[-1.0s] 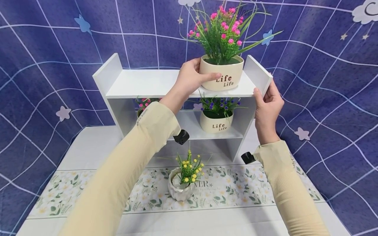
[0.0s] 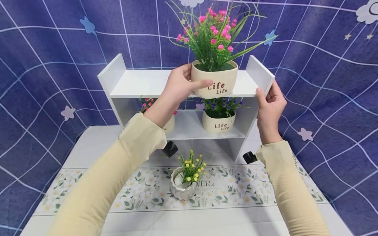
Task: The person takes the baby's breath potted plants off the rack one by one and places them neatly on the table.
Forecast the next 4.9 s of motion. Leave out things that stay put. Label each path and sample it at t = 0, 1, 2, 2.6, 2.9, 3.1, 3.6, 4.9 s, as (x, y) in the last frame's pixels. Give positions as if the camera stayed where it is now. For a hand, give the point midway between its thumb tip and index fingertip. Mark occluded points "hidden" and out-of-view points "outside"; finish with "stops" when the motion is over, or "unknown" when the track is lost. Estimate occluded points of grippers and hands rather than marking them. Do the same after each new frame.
pink flowers in cream 'Life' pot: (214, 65) (198, 68) (175, 79) (166, 93) (164, 101) (161, 105) (155, 117) (148, 139)
left hand: (199, 71) (181, 74) (159, 86) (147, 100) (143, 107) (140, 112) (132, 124) (128, 146)

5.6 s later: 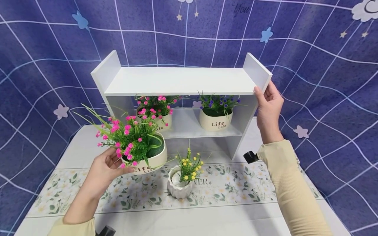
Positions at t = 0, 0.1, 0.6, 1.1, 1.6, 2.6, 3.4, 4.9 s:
pink flowers in cream 'Life' pot: (141, 145) (140, 146) (134, 153) (129, 161) (126, 169) (143, 176) (148, 177) (162, 173)
yellow flowers in white ribbed pot: (182, 178) (182, 178) (182, 178) (182, 178) (182, 178) (182, 178) (182, 178) (194, 177)
left hand: (121, 155) (120, 157) (118, 171) (110, 171) (107, 177) (126, 183) (131, 182) (145, 177)

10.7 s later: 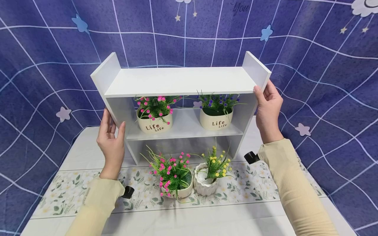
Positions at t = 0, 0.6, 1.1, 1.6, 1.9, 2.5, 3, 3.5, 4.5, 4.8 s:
left hand: (111, 116) (117, 119) stops
right hand: (253, 80) (254, 80) (254, 81) (257, 87) (261, 89) (236, 96) (200, 111) (186, 114) (177, 116) (174, 116)

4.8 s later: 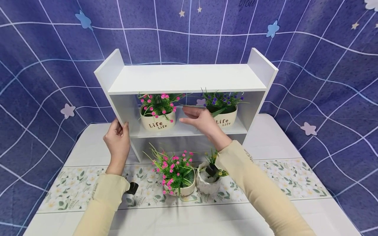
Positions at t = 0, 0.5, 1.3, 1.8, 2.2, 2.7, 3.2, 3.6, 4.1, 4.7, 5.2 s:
pink flowers in cream 'Life' pot: (158, 111) (158, 111) (158, 112) (157, 112) (157, 113) (156, 113) (157, 113) (159, 114) (161, 117) (165, 120) (170, 123)
right hand: (178, 114) (174, 111) (170, 111) (168, 112) (167, 113) (166, 112) (165, 113) (165, 115) (167, 116) (171, 122) (175, 124)

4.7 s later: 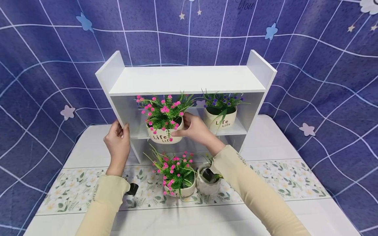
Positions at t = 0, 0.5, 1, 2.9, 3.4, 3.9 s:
pink flowers in cream 'Life' pot: (165, 121) (170, 124) (173, 128) hidden hidden (263, 141)
right hand: (171, 123) (175, 125) (184, 127) unknown

